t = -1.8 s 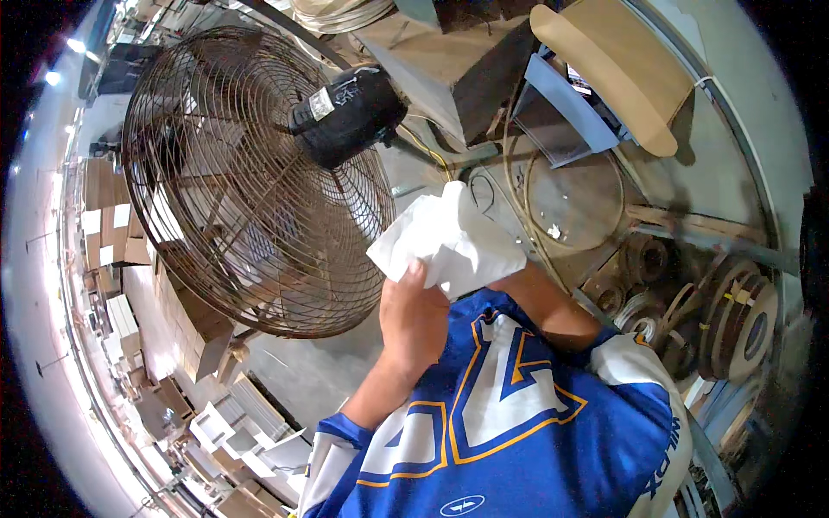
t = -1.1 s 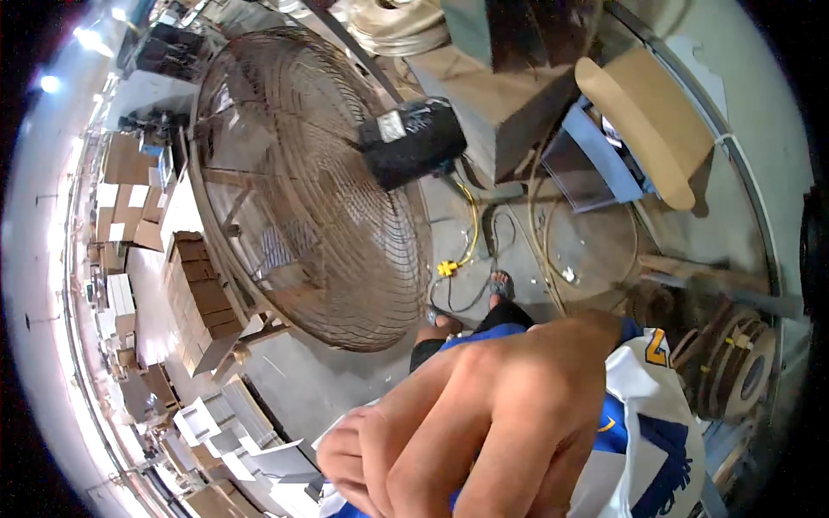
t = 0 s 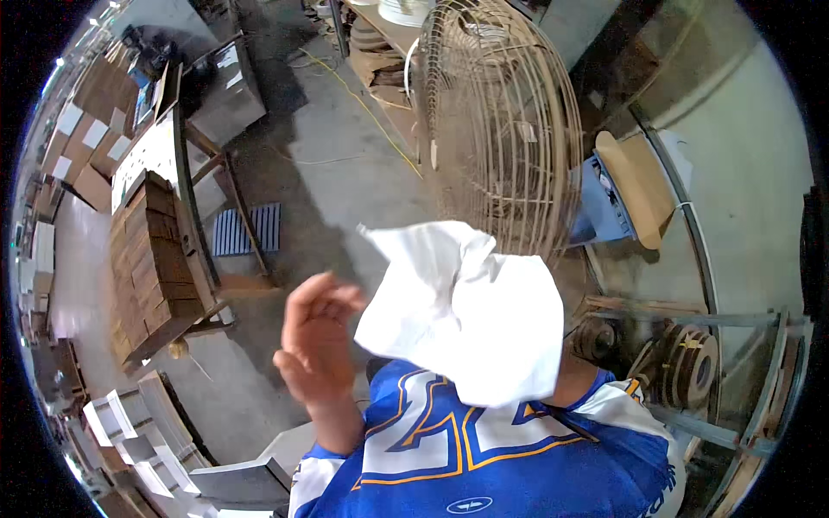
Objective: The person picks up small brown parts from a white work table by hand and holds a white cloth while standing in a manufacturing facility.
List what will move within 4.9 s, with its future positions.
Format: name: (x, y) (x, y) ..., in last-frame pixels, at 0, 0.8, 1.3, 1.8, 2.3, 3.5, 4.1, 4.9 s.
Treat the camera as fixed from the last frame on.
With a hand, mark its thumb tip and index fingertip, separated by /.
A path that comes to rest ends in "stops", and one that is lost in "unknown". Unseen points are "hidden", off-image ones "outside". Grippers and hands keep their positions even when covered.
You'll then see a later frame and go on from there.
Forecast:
white cloth: (464, 308) (447, 293) (471, 286) (481, 299) (564, 403) (542, 407) (492, 271) (499, 284)
left hand: (270, 370)/(324, 279) (359, 320)/(371, 260) (356, 347)/(382, 270) (382, 379)/(377, 278) (426, 489)/(470, 496) (503, 447)/(486, 423) (407, 326)/(405, 262) (404, 343)/(403, 278)
right hand: (462, 372)/(442, 317) (523, 267)/(473, 248) (570, 274)/(513, 242) (608, 254)/(531, 243) (648, 404)/(617, 450) (550, 411)/(580, 395) (567, 246)/(519, 224) (593, 239)/(538, 227)

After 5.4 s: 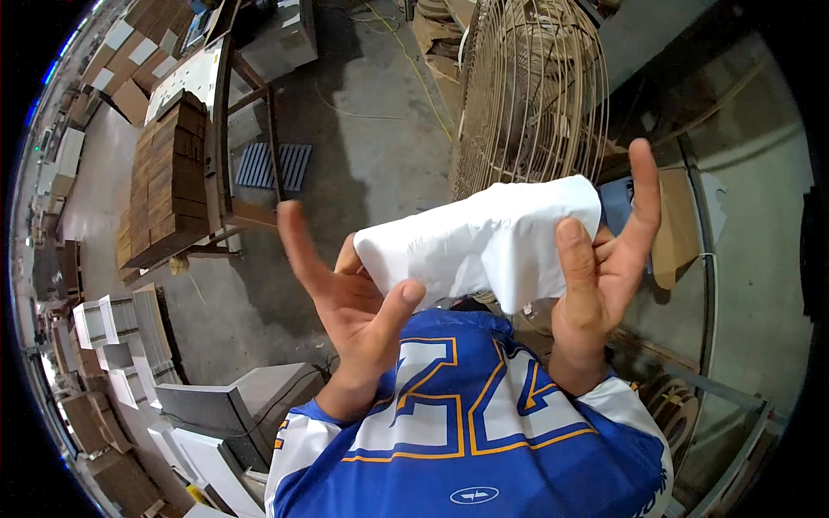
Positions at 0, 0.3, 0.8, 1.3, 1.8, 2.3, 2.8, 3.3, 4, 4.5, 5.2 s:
white cloth: (477, 242) (440, 236) (318, 280) (168, 445) (181, 448) (193, 450) (204, 452) (189, 462) (222, 457) (310, 512) (161, 430)
left hand: (420, 287)/(314, 202) (386, 255)/(374, 229) (254, 294)/(270, 290) (144, 399)/(161, 387) (143, 444)/(148, 435) (155, 472)/(151, 465) (169, 475)/(158, 474) (146, 484)/(135, 486) (191, 478)/(182, 487) outside/(175, 510) (126, 478)/(144, 467)
right hand: (567, 225)/(607, 150) (524, 209)/(507, 180) (396, 221)/(403, 217) (278, 404)/(279, 340) outside/(222, 494) outside/(204, 512) outside (231, 433)/(266, 451) outside/(238, 509) outside (252, 475)/(221, 434)

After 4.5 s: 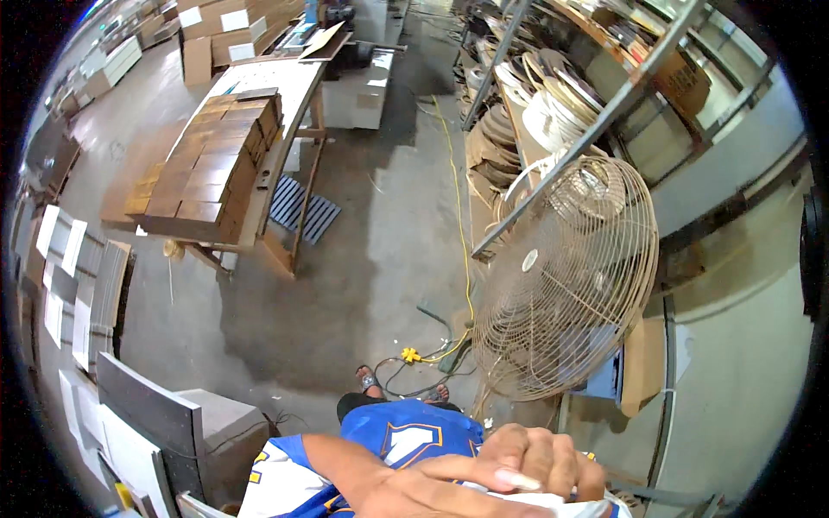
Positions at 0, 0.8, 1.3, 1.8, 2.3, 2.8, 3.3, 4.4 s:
white cloth: (557, 506) (402, 486) (264, 420) (275, 450) (252, 220) (260, 158) (257, 129) (175, 108)
left hand: outside outside outside (241, 494)/(274, 492) (296, 482)/(331, 484) (256, 157)/(254, 148) (241, 135)/(235, 123) (161, 129)/(175, 120)
right hand: (599, 514)/outside (494, 504)/(436, 480) (393, 405)/(366, 384) (348, 353)/(327, 345) (336, 287)/(324, 271) (291, 154)/(285, 151) (275, 112)/(271, 116) (275, 130)/(275, 132)

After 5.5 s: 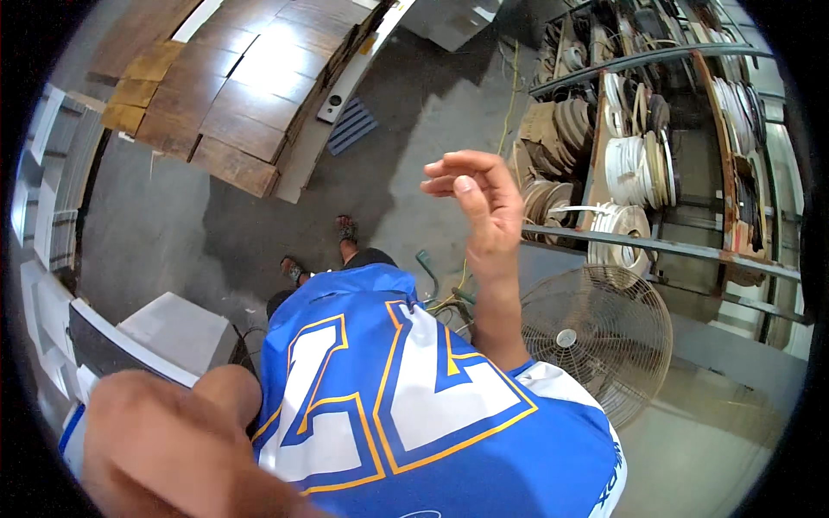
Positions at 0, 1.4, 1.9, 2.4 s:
left hand: (478, 489)/(529, 477) (639, 419)/(695, 420) (670, 410)/(725, 416) unknown
right hand: (460, 179)/(449, 159) (473, 148)/(456, 131) (459, 143)/(442, 127) (456, 145)/(440, 129)

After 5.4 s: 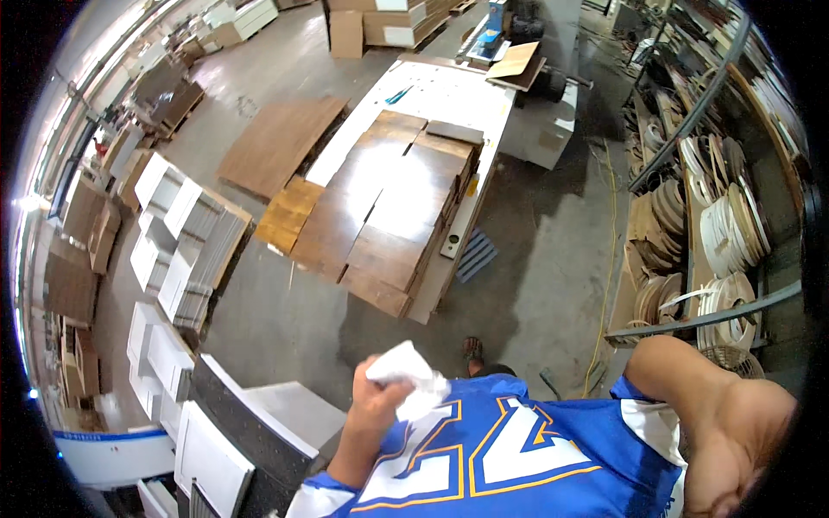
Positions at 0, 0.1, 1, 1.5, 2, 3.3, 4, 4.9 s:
white cloth: (412, 374) (406, 336) (411, 317) (429, 315) (258, 419) hidden hidden (307, 358)
left hand: (410, 380)/(417, 366) (403, 343)/(409, 329) (412, 321)/(411, 302) (409, 353)/(416, 290) (229, 436)/(227, 418) (498, 447)/(548, 437) outside/(525, 514) (300, 374)/(289, 359)

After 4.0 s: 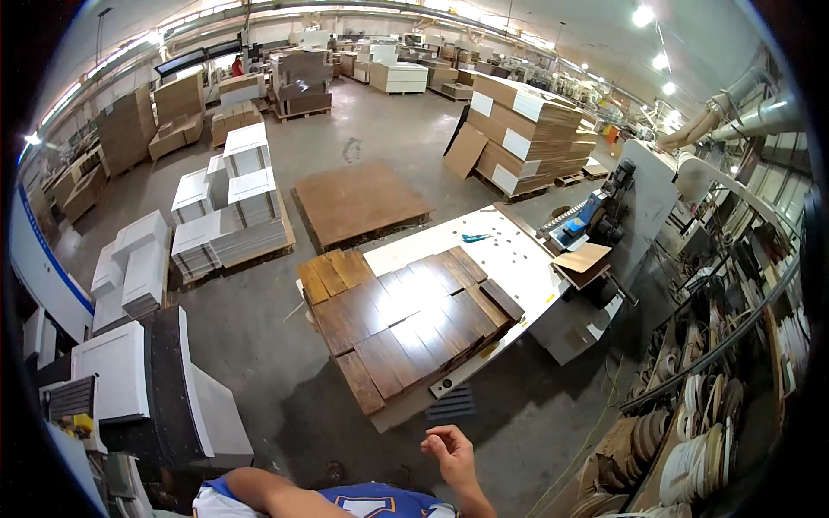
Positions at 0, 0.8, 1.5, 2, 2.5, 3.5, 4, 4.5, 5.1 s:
white cloth: hidden (286, 395) (220, 404) (198, 398) (174, 346) (221, 229) (228, 201) (267, 177) (320, 164)
left hand: outside (271, 401)/(271, 385) (210, 406)/(209, 392) (191, 401)/(192, 390) (168, 348)/(169, 340) unknown

